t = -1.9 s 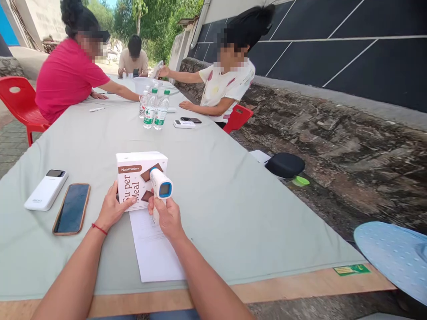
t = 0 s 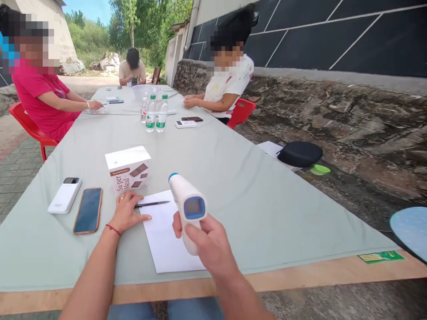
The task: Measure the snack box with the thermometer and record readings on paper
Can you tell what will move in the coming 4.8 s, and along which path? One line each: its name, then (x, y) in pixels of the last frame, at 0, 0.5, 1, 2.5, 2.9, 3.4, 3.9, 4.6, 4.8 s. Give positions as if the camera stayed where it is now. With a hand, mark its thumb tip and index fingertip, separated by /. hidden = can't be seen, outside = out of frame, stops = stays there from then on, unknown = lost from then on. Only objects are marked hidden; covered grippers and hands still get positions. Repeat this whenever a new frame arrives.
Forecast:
white and blue infrared thermometer: (189, 207) (183, 185) (187, 191) stops
black pen: (152, 204) (152, 204) (156, 191) (162, 207) (163, 208) (164, 208) (164, 207) (159, 197) (147, 209)
left hand: (149, 214)/(143, 198) (150, 219)/(146, 202) (150, 219)/(144, 192) (150, 220)/(145, 211) (149, 219)/(145, 211) (150, 220)/(145, 211) (150, 221)/(144, 211) (119, 192)/(114, 194) unknown
right hand: (180, 218)/(177, 221) (181, 192)/(182, 186) (170, 198)/(170, 200) (151, 211)/(152, 213) (151, 212)/(152, 214) (152, 211)/(153, 214) (153, 211)/(154, 213) (164, 199)/(156, 196) (159, 205)/(152, 202)

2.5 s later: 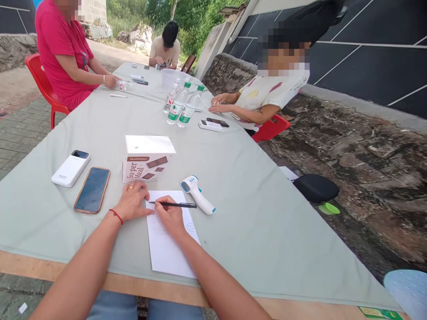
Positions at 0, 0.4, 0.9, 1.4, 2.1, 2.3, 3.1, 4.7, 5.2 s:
white Super Meal snack box: (148, 160) (148, 160) (148, 160) (148, 160) (148, 160) (151, 162) (162, 169) (164, 170) (148, 159)
white and blue infrared thermometer: (197, 194) (197, 194) (197, 194) (197, 194) (197, 194) (197, 194) (209, 181) (208, 183) hidden
black pen: (173, 204) (173, 205) (173, 205) (173, 205) (169, 192) (151, 201) hidden hidden (164, 195)
left hand: (151, 212)/(148, 202) (150, 211)/(147, 202) (151, 212)/(147, 202) (151, 213)/(147, 201) (127, 176)/(120, 177) unknown
right hand: (155, 204)/(155, 206) (156, 205)/(155, 207) (156, 204)/(156, 207) (158, 204)/(157, 207) (173, 196)/(164, 190) (164, 199)/(157, 194) (190, 191)/(184, 190) (178, 194)/(172, 203) (212, 225)/(189, 219)

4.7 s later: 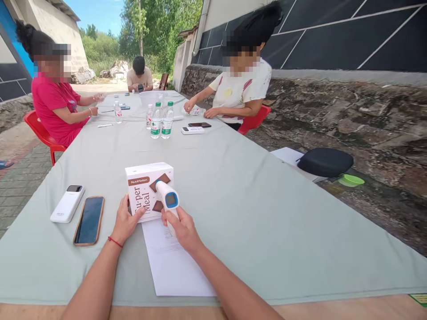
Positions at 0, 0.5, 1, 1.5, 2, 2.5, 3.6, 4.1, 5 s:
white Super Meal snack box: (149, 190) (133, 182) stops
white and blue infrared thermometer: (169, 201) (182, 223) (197, 205) (189, 194) (195, 198) stops
black pen: hidden (151, 215) (151, 215) (151, 215) (169, 198) (210, 213) (306, 229) (215, 212) (190, 226)
white paper sheets: (175, 256) (175, 256) (175, 256) (175, 256) (175, 242) (175, 244) (172, 235) (174, 248) (172, 250)
left hand: (144, 207)/(136, 195) (132, 200)/(125, 190) unknown
right hand: (166, 211)/(165, 220) (179, 239)/(168, 236) (187, 218)/(187, 210) (186, 201)/(186, 194) (172, 203)/(169, 204) (173, 204)/(167, 202) (204, 207)/(184, 200) (183, 197)/(184, 189) (178, 215)/(172, 214)

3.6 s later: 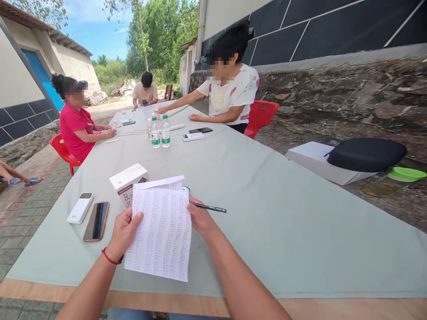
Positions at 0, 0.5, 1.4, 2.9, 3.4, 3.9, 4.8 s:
black pen: (207, 207) (189, 208) (175, 221) (169, 205) (158, 219) (159, 219) (162, 218)
white paper sheets: (159, 229) (170, 246) (170, 249) (162, 248) stops
left hand: (143, 213)/(146, 213) (148, 236)/(137, 222) (154, 222)/(156, 208) (163, 260)/(153, 234) (161, 253)/(156, 231) stops
right hand: (184, 205)/(173, 201) (177, 200)/(180, 193) (177, 217)/(171, 217) (163, 198)/(157, 197) (156, 218)/(156, 220) stops

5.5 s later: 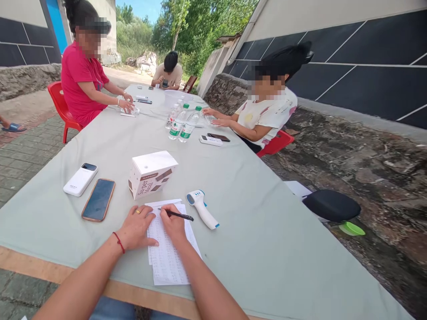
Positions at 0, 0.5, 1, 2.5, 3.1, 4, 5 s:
white Super Meal snack box: (151, 174) (151, 174) (148, 173) (162, 186) (162, 186) (148, 168) (154, 172)
white and blue infrared thermometer: (202, 208) (202, 208) (202, 208) (177, 196) (179, 195) (200, 256) (212, 221)
black pen: (176, 214) (170, 218) (157, 218) (157, 218) (157, 218) (157, 218) (163, 220)
left hand: (157, 247)/(155, 220) (150, 226)/(146, 217) (141, 187)/(126, 175) (156, 195)/(148, 187) (156, 195)/(148, 186) (139, 183)/(130, 176) (149, 207)/(152, 205)
right hand: (163, 210)/(162, 212) (175, 209)/(168, 205) (181, 204)/(184, 194) (173, 201)/(168, 206) (172, 201)/(168, 205) (187, 284)/(172, 274) (179, 217)/(172, 214)

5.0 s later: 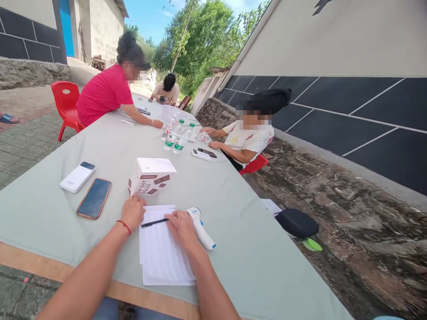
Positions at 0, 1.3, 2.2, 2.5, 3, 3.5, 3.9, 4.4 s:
black pen: (156, 222) (166, 219) (168, 218) (168, 219) (171, 217) (170, 216) (167, 225) (148, 217)
left hand: (142, 210)/(146, 208) (142, 211)/(146, 205) (141, 210)/(145, 205) (142, 210)/(145, 205) (142, 210)/(145, 206) (142, 209)/(145, 206) (141, 209)/(145, 206) (130, 201)/(134, 200)
right hand: (170, 221)/(164, 218) (152, 215)/(150, 216) (154, 215)/(153, 217) (155, 214)/(153, 216) (156, 215)/(155, 220) (157, 214)/(155, 217) (167, 210)/(162, 205) (161, 220)/(155, 216)

